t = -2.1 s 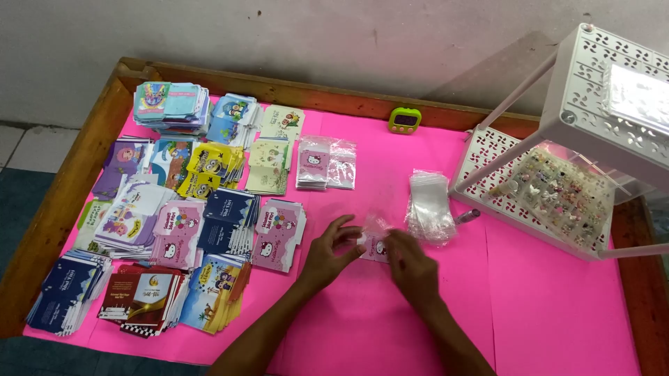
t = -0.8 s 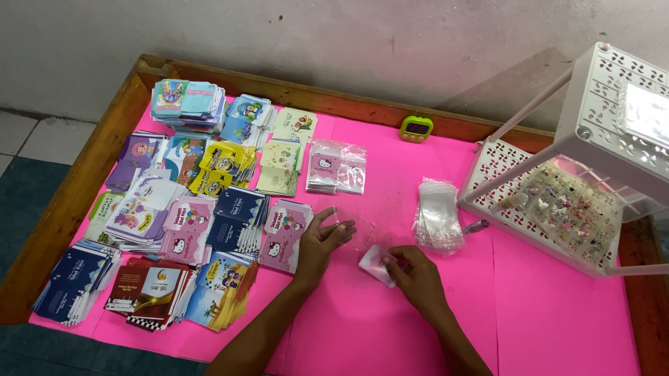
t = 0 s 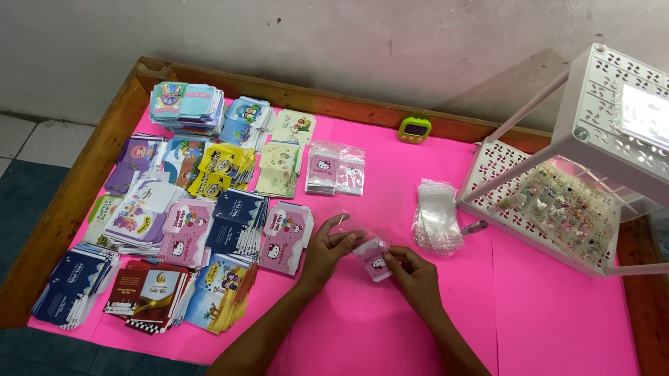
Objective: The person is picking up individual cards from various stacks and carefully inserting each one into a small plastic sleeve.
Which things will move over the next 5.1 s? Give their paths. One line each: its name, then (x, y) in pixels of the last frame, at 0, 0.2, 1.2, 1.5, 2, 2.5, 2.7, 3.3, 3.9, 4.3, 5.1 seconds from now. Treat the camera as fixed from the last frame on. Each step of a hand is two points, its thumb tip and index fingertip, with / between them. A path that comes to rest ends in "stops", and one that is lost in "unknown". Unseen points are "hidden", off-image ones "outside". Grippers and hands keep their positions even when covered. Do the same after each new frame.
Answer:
folded pink Hello Kitty card: (375, 260) (377, 262) (376, 240) (377, 243) (376, 242) (378, 242) (378, 241) (387, 237) (386, 241) (381, 236) (349, 174)
clear plastic sleeve: (353, 232) (363, 237) (375, 237) (377, 240) (379, 244) (384, 249) (383, 244) (390, 231) (389, 234) (383, 229) (350, 170)
left hand: (354, 237)/(348, 215) (363, 247)/(357, 220) (367, 250)/(364, 243) (373, 257)/(370, 248) (364, 245)/(361, 242) (358, 241)/(358, 234) (359, 242)/(359, 240) (365, 246)/(366, 236) (369, 253)/(368, 250) (363, 247)/(364, 244) (368, 254)/(361, 247)
right hand: (387, 258)/(384, 252) (386, 258)/(382, 253) (391, 257)/(389, 247) (386, 260)/(391, 244) (388, 265)/(387, 249) (388, 255)/(393, 251) (401, 248)/(401, 244) (394, 254)/(392, 252) (396, 251)/(393, 251) (386, 256)/(388, 254) (356, 187)/(363, 186)

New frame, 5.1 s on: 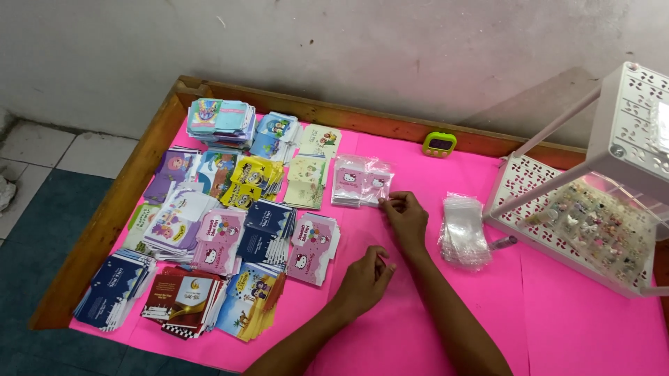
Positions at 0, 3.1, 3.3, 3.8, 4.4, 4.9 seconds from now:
Hello Kitty card with white back: (311, 249) (311, 249) (311, 249) (315, 245) (313, 241) (335, 239)
right hand: (381, 200)/(389, 199) (390, 236)/(394, 230) (391, 239)/(391, 234) (386, 244)/(388, 239) (385, 243)/(388, 240) (398, 242)/(396, 239)

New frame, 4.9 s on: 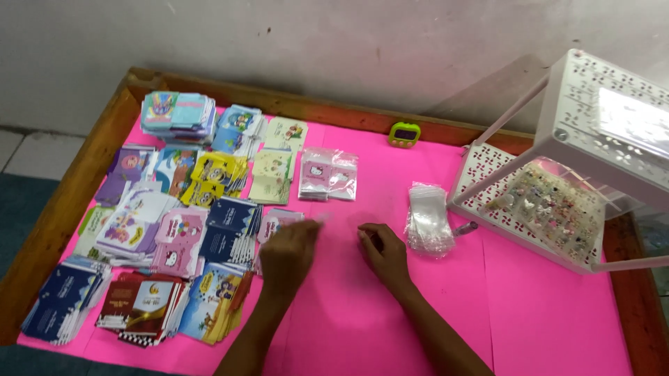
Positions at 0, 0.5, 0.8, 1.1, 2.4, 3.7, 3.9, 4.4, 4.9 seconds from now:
Hello Kitty card with white back: (298, 232) (363, 274) (361, 252) (365, 251) (359, 243) stops
small purple glue stick: (465, 229) (465, 229) (465, 229) (465, 229) (384, 273) (380, 241) (384, 245) (392, 257) (393, 267)
left hand: (322, 224)/(315, 228) (374, 248)/(366, 246) (374, 253)/(371, 244) (371, 256)/(371, 245) (364, 250)/(368, 244) (365, 250)/(365, 251) stops
right hand: (363, 231)/(361, 228) (383, 256)/(381, 250) (385, 254)/(388, 252) (423, 244)/(432, 245) (374, 273)/(378, 268) (370, 239)/(376, 234) (374, 243)/(380, 238) (382, 258)/(388, 252) (379, 267)/(385, 260)

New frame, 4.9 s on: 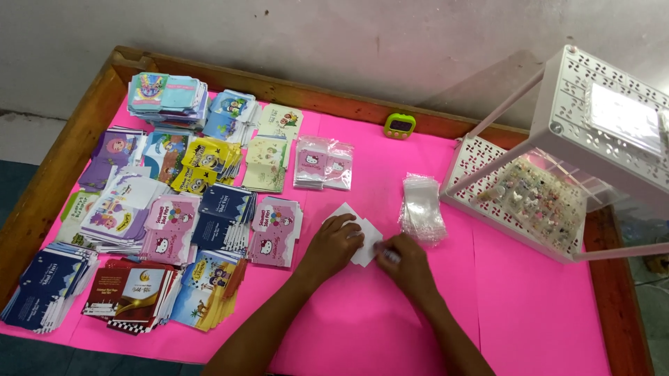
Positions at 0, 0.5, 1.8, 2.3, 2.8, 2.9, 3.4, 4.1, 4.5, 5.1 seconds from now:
small purple glue stick: (389, 255) (384, 256) (383, 262) (381, 265) (374, 275) (379, 266) (376, 228) (388, 244) (386, 259) (385, 245)
right hand: (375, 255)/(380, 248) (371, 257)/(376, 249) (373, 260)/(378, 254) (369, 263)/(375, 256) (361, 270)/(366, 264) (366, 265)/(371, 258) (365, 227)/(370, 221) (374, 244)/(380, 237) (372, 260)/(377, 252) (372, 245)/(379, 240)

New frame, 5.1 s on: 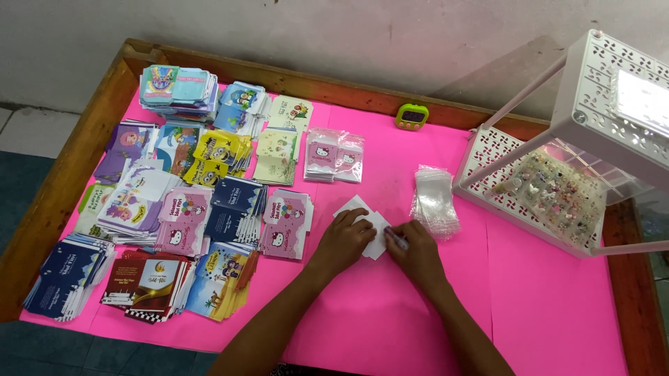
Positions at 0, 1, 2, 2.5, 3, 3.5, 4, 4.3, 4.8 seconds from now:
Hello Kitty card with white back: (363, 227) (363, 227) (364, 226) (364, 227) (377, 232) stops
small purple glue stick: (397, 239) (389, 227) (387, 267) (396, 256) (486, 217) (478, 216) stops
left hand: (372, 234)/(373, 234) (372, 234)/(374, 234) (364, 234)/(371, 234) (370, 235)/(374, 234) (374, 248)/(387, 242) (378, 265)/(383, 242) (377, 252)/(380, 244) (375, 248)/(381, 247) (373, 251)/(381, 252)
right hand: (384, 239)/(391, 234) (378, 225)/(385, 220) (375, 266)/(378, 257) (384, 255)/(390, 247) (476, 220)/(488, 214) (477, 220)/(521, 214) (392, 256)/(394, 251) (393, 251)/(395, 249) (392, 250)/(396, 248)

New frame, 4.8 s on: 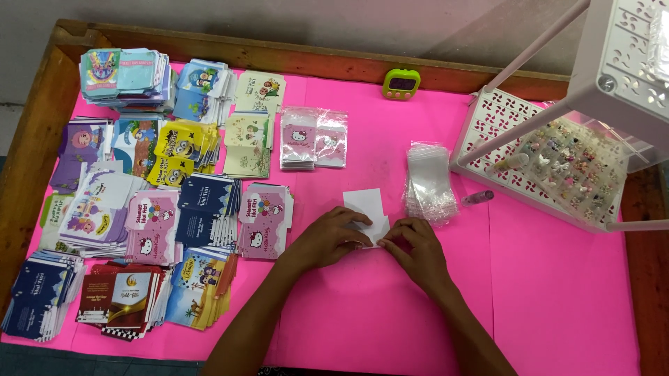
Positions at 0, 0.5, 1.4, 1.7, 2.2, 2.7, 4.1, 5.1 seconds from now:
left hand: (361, 245)/(370, 245) (361, 245)/(369, 246) (359, 246)/(369, 246) (358, 247)/(368, 246) (358, 248)/(367, 245) (353, 249)/(367, 246) (348, 246)/(366, 240) (349, 243)/(375, 225)
right hand: (382, 241)/(387, 239) (382, 242)/(386, 235) (382, 242)/(385, 234) (381, 242)/(385, 235) (380, 245)/(385, 235) (393, 247)/(392, 237) (390, 249)/(398, 259) (393, 246)/(401, 258)

